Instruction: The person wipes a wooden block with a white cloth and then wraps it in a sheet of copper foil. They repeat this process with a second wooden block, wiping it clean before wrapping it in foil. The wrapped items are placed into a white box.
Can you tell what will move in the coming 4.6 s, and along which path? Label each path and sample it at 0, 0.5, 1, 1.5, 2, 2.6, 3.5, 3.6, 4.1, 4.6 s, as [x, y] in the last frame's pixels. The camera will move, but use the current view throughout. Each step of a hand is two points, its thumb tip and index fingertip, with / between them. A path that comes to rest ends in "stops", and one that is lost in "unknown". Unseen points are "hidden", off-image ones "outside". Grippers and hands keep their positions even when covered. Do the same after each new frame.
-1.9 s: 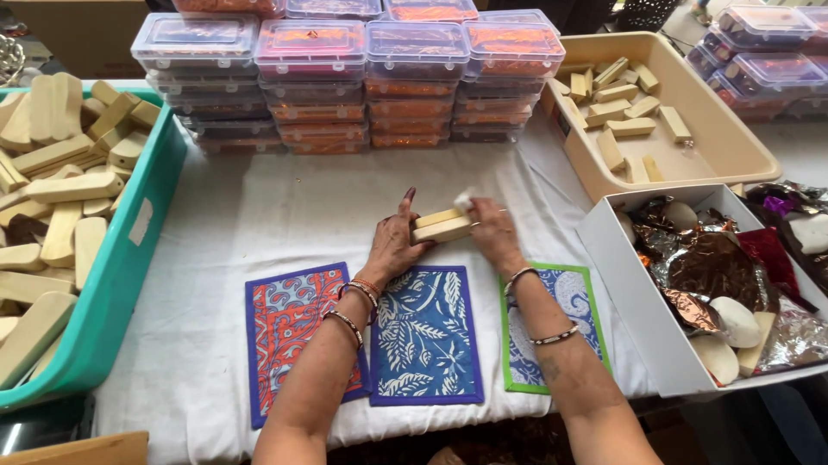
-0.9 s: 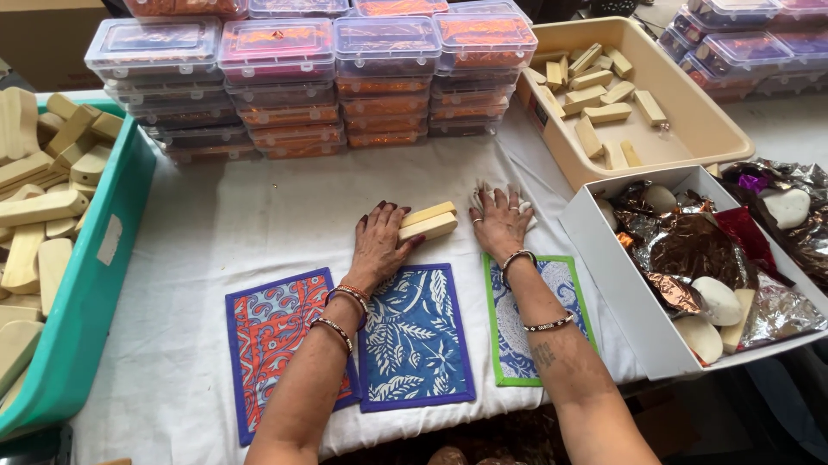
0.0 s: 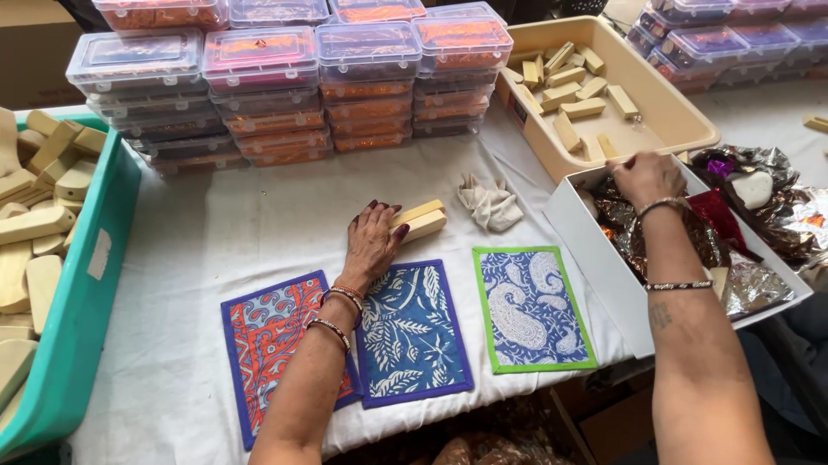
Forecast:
white cloth: [488, 203] [488, 203] [488, 203] [488, 203] [517, 182] [505, 172] [554, 180] [561, 181] [593, 186] [593, 186]
copper foil sheet: [621, 182] [624, 179] [580, 153] [397, 211] [370, 172] [364, 180] [377, 188] [378, 188] [373, 184] [393, 195]
left hand: [405, 226]/[396, 206] [405, 227]/[397, 209] [408, 226]/[399, 202] [381, 215]/[383, 197] [354, 203]/[350, 193] [363, 206]/[357, 201] [369, 207]/[363, 204] [369, 207]/[364, 204] [370, 208]/[363, 198] [380, 218]/[372, 198]
right hand: [612, 161]/[630, 170] [626, 174]/[638, 170] [604, 127]/[607, 126] [404, 221]/[411, 192] [508, 188]/[517, 170] [516, 186]/[510, 172] [561, 168]/[577, 190] [558, 175]/[580, 195] [502, 170]/[524, 165] [418, 243]/[424, 192]

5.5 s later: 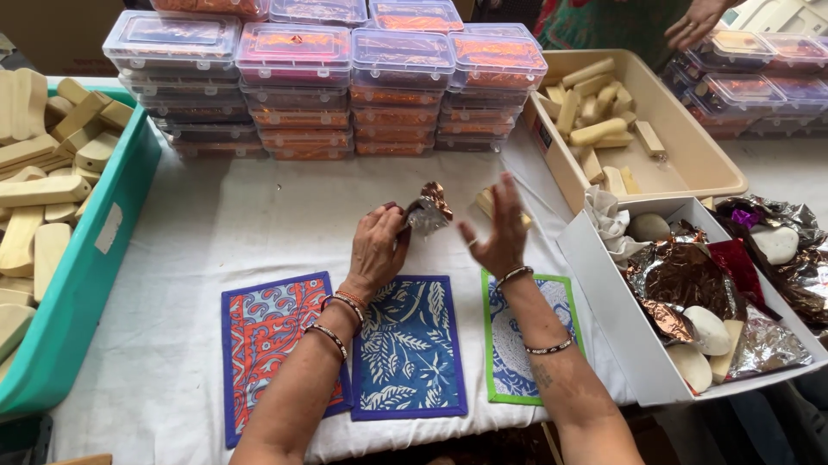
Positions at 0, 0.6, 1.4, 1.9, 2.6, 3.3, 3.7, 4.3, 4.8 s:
pair of wooden blocks: [498, 207] [498, 207] [498, 207] [498, 207] [498, 207] [501, 209] [428, 223] [466, 212] [466, 209]
copper foil sheet: [427, 211] [440, 226] [426, 229] [441, 206] [430, 205] [406, 195] [417, 194] [434, 208] [429, 215]
left hand: [405, 231]/[402, 218] [420, 237]/[405, 201] [373, 207]/[374, 208] [419, 230]/[410, 204] [383, 220]/[379, 212] [423, 256]/[422, 234] [445, 278]/[443, 268] [426, 256]/[427, 241] [468, 305]/[471, 273]
right hand: [464, 212]/[505, 180] [457, 237]/[454, 219] [470, 225]/[467, 212] [480, 218]/[469, 205] [479, 209]/[479, 199] [495, 223]/[511, 196] [437, 234]/[447, 208] [466, 232]/[474, 200] [465, 227]/[474, 198]

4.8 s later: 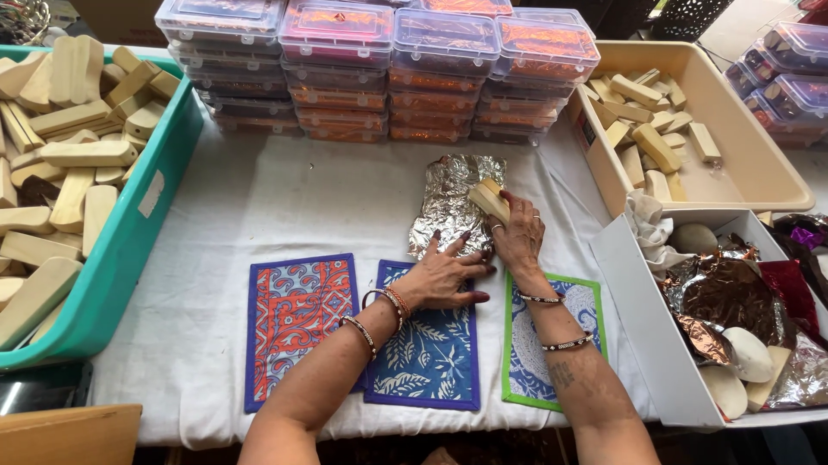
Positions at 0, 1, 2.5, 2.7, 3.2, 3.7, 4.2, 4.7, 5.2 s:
pair of wooden blocks: [494, 203] [487, 202] [448, 217] [450, 220] [458, 228] [462, 227] [460, 227] [458, 234] [447, 224]
copper foil sheet: [455, 205] [457, 202] [446, 185] stops
left hand: [487, 300]/[492, 268] [455, 255]/[429, 214] [445, 248]/[445, 233] [449, 243]/[442, 214] [448, 247]/[440, 217] [441, 246]/[438, 217] [440, 245]/[439, 214] [436, 249]/[438, 210] [437, 241]/[424, 197]
right hand: [491, 221]/[503, 192] [488, 221]/[498, 193] [465, 228]/[454, 211] [463, 222]/[460, 202] [466, 230]/[466, 208] [482, 224]/[475, 198] [485, 211]/[487, 197] [481, 207]/[476, 206] [454, 230]/[459, 208]

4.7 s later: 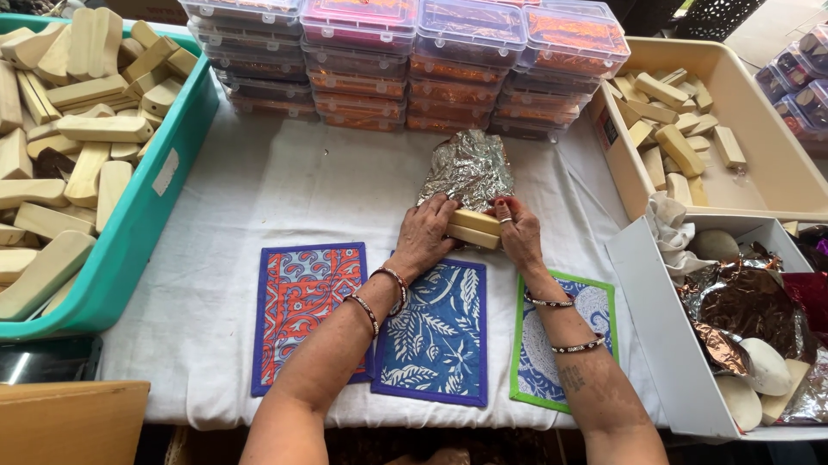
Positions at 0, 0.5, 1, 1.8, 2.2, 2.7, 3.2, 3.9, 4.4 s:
copper foil sheet: [467, 178] [467, 178] [467, 178] [466, 174] [467, 176] [463, 185] [465, 193] stops
left hand: [451, 242]/[455, 203] [452, 234]/[441, 188] [456, 250]/[461, 218] [458, 233]/[459, 223] [441, 231]/[450, 207] [445, 208]/[441, 202] [459, 220]/[465, 210] [447, 232]/[458, 206] [448, 234]/[448, 196]
right hand: [499, 201]/[494, 200] [470, 223]/[476, 201] [472, 220]/[475, 200] [465, 235]/[474, 196] [478, 235]/[475, 201] [487, 216]/[483, 201] [487, 213]/[485, 206] [525, 197]/[526, 191] [488, 210]/[485, 197]

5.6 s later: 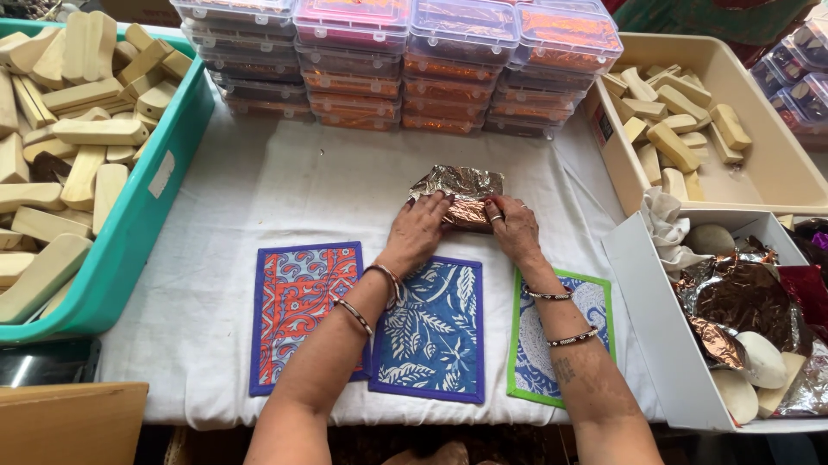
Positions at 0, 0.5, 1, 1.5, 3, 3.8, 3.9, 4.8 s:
copper foil sheet: [458, 198] [462, 201] [459, 202] [453, 207] [458, 212] stops
left hand: [439, 228]/[447, 199] [442, 226]/[439, 194] [441, 220]/[439, 191] [439, 208]/[434, 202] [446, 217]/[443, 196] [445, 214]/[445, 205] [447, 221]/[444, 205] [440, 207]/[438, 199]
right hand: [488, 202]/[488, 201] [508, 201]/[508, 203] [476, 222]/[476, 203] [480, 208]/[482, 204] [477, 216]/[476, 198] [480, 207]/[478, 203] [483, 207]/[481, 198] [479, 212]/[479, 210]

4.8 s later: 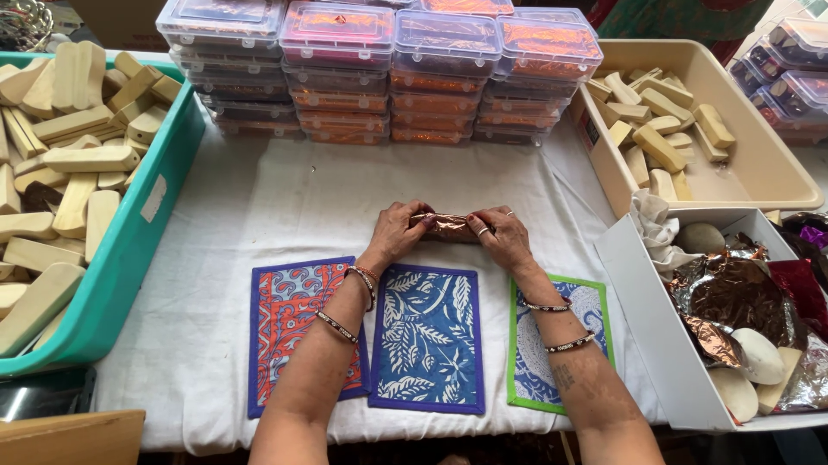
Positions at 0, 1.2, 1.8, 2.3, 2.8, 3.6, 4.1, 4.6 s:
copper foil sheet: [450, 227] [451, 228] [451, 225] [446, 222] [447, 223] [452, 227] [465, 205] [543, 174]
left hand: [431, 218]/[429, 210] [429, 221]/[431, 208] [427, 238]/[436, 210] [422, 232]/[433, 209] [428, 237]/[430, 209] [431, 233]/[432, 209] [444, 237]/[443, 214] [441, 243]/[439, 227]
right hand: [470, 220]/[469, 218] [474, 221]/[471, 214] [479, 217]/[473, 209] [465, 241]/[461, 214] [469, 235]/[463, 214] [470, 238]/[470, 209] [485, 223]/[493, 196] [548, 197]/[572, 179]

